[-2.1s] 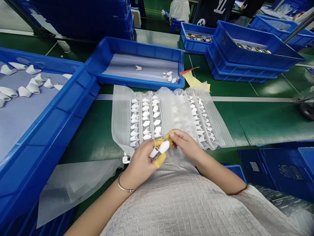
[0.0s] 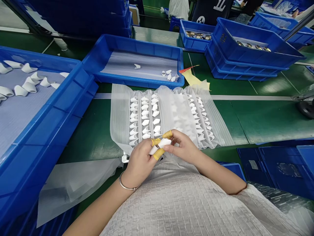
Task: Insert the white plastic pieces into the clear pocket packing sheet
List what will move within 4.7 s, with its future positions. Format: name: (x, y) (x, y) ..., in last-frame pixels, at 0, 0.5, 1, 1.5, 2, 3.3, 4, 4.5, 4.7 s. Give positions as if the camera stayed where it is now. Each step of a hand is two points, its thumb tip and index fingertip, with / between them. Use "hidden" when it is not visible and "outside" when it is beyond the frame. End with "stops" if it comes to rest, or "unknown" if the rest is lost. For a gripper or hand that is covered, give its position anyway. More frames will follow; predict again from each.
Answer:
left hand: (163, 147)/(159, 147) (164, 148)/(159, 148) (163, 149)/(163, 139) (163, 149)/(157, 150) (165, 151)/(160, 148) (165, 152)/(161, 146) stops
right hand: (161, 147)/(163, 140) (166, 138)/(164, 140) (166, 143)/(167, 145) (166, 146)/(166, 148) (168, 145)/(167, 148) (170, 141)/(175, 146) (170, 142)/(174, 146) (162, 146)/(169, 144) (166, 135)/(170, 143)

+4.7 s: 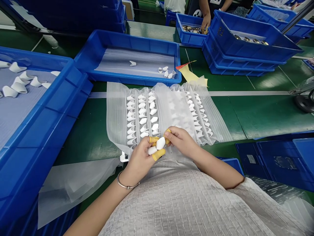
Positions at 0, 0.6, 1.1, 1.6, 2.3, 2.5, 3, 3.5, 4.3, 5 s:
white plastic piece: (160, 143) (159, 142) (161, 143) (161, 141) (160, 141) (162, 142) (160, 143) (161, 144) (163, 148) (167, 130)
white plastic piece: (152, 150) (151, 150) (152, 150) (150, 149) (149, 149) (151, 150) (150, 149) (147, 149) (154, 153) (148, 139)
left hand: (163, 149)/(158, 144) (164, 148)/(158, 144) (162, 148)/(161, 140) (159, 146)/(157, 141) (160, 146)/(157, 141) (160, 147)/(159, 143) (160, 147)/(158, 142) (155, 144)/(156, 146) (162, 150)/(160, 151) (153, 141)/(151, 131)
right hand: (164, 133)/(168, 141) (167, 131)/(170, 137) (162, 144)/(163, 143) (167, 134)/(168, 143) (164, 146)/(162, 139) (163, 138)/(169, 147) (163, 148)/(164, 142) (163, 147)/(165, 145) (164, 144)/(164, 147) (170, 129)/(171, 133)

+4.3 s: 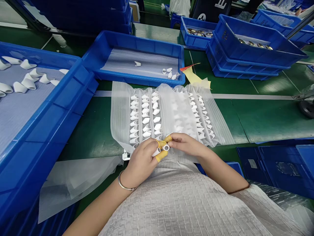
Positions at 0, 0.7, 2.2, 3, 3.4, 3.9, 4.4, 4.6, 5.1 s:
white plastic piece: (166, 147) (169, 130) stops
white plastic piece: (156, 152) (150, 138) (156, 143) (159, 143) (160, 141) (163, 141) stops
left hand: (165, 150)/(163, 151) (156, 141)/(154, 130) (155, 145)/(152, 141) (150, 135)/(151, 142) (160, 145)/(158, 139) (162, 146)/(158, 144) (161, 146)/(158, 143) (160, 146)/(158, 142) (154, 138)/(155, 144)
right hand: (167, 144)/(166, 147) (172, 129)/(173, 133) (157, 148)/(161, 146) (163, 147)/(166, 148) (167, 145)/(170, 147) (163, 142)/(167, 137) (167, 142)/(164, 140) (164, 146)/(163, 141) (164, 147)/(162, 142)

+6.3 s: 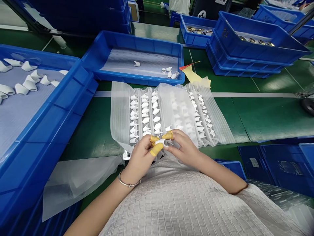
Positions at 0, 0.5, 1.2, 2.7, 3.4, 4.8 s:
left hand: (162, 144)/(157, 146) (157, 139)/(159, 140) (160, 142)/(158, 143) (161, 147)/(159, 144) stops
right hand: (164, 147)/(162, 140) (165, 146)/(163, 139) (172, 143)/(180, 153) (165, 149)/(165, 143) (165, 148)/(166, 142) (162, 155)/(163, 148)

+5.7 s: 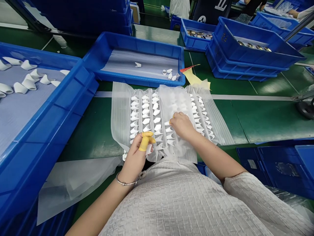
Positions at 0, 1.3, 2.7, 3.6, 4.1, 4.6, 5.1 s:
white plastic piece: (149, 149) (162, 140) (162, 142) (162, 142) (161, 144) (160, 145) (164, 135)
left hand: (147, 136)/(152, 136) (162, 149)/(160, 144) (160, 147)/(158, 142) (159, 146)/(158, 143) (160, 148)/(159, 142) (160, 148)/(156, 149) (156, 149)/(156, 143)
right hand: (172, 123)/(172, 127) (157, 143)/(167, 144) (163, 147)/(164, 142) (163, 149)/(162, 140) (163, 147)/(166, 143) (161, 150)/(163, 146) (165, 132)/(168, 135)

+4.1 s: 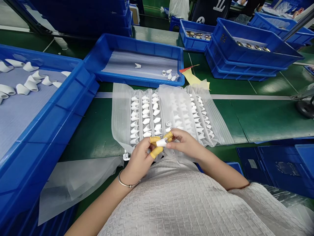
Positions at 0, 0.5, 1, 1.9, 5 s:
white plastic piece: (161, 143) (161, 144) (164, 134) (167, 117) (180, 114)
left hand: (160, 147)/(159, 141) (161, 147)/(157, 148) (156, 148)/(157, 143) (154, 146)/(155, 141) unknown
right hand: (163, 146)/(166, 142) (161, 149)/(163, 145) (165, 132)/(168, 135) (168, 124)/(171, 127) (164, 141)/(168, 137)

